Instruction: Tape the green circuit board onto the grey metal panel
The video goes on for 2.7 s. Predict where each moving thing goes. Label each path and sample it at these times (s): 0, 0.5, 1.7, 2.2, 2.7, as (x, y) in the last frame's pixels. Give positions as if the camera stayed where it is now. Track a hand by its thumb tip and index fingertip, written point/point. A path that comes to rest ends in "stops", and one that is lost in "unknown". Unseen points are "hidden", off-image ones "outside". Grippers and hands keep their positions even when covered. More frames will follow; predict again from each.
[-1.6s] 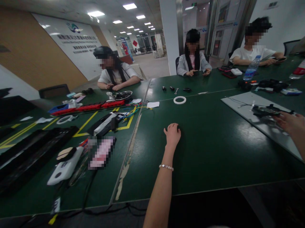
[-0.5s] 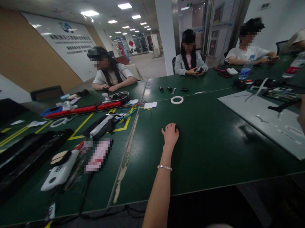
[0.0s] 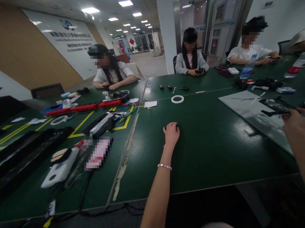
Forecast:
green circuit board in black frame: (276, 106) (269, 110) hidden (296, 108) (265, 111)
left hand: (178, 128)/(179, 124) (252, 100)/(242, 101) (263, 130)/(262, 130) (258, 127)/(258, 126) (234, 114)/(238, 119)
right hand: (287, 114)/(303, 108) (280, 117)/(282, 114) unknown

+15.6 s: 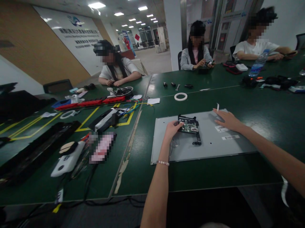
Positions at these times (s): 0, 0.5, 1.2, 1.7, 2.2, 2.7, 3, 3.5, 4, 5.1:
green circuit board in black frame: (189, 127) (193, 130) stops
short white tape strip: (218, 106) (218, 106) (218, 106) (218, 106) (218, 106) (215, 105) (192, 118) (180, 132) (179, 133) (178, 133)
left hand: (184, 123)/(182, 126) (186, 127)/(182, 129) (190, 137)/(187, 120) (192, 138)/(189, 124) (193, 138)/(190, 124) (188, 139)/(184, 121) (180, 131)/(178, 121) (176, 127)/(176, 124) (174, 128)/(175, 126) (174, 129)/(176, 126)
right hand: (216, 121)/(213, 110) (216, 121)/(213, 110) (216, 120)/(214, 110) (216, 120)/(214, 110) (219, 118)/(216, 110) (214, 115)/(209, 109) (193, 124)/(190, 114) (183, 139)/(181, 126) (186, 139)/(180, 137) (183, 139)/(179, 140)

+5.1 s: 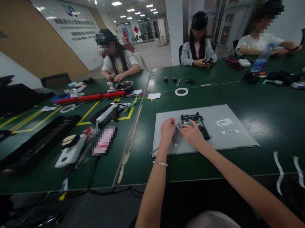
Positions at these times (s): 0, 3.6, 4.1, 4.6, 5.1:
long white tape strip: (280, 172) (249, 153) (197, 132) (194, 121) (206, 122)
long white tape strip: (299, 171) (288, 144) (206, 113) (213, 106) (224, 103)
short white tape strip: (178, 127) (182, 132) (177, 124) stops
left hand: (174, 123)/(176, 120) (181, 122)/(183, 117) (196, 134)/(196, 136) (189, 127)/(191, 127) (194, 130)/(200, 124)
right hand: (183, 133)/(179, 134) (263, 164)/(269, 147) (201, 133)/(198, 117) (200, 127)/(204, 106) (208, 128)/(210, 107)

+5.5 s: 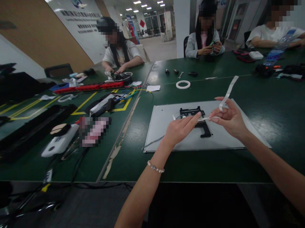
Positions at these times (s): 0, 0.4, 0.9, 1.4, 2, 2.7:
long white tape strip: (229, 92) (242, 87) (254, 82) (248, 82) (228, 92) (222, 95)
left hand: (192, 124)/(200, 113) (191, 124)/(196, 115) (189, 125)/(198, 116) (190, 121)/(192, 107) (196, 125)/(203, 121) (197, 122)/(195, 121)
right hand: (212, 121)/(215, 99) (218, 120)/(224, 93) (224, 115)/(234, 87) (219, 119)/(228, 89) (209, 123)/(214, 96) (209, 116)/(210, 100)

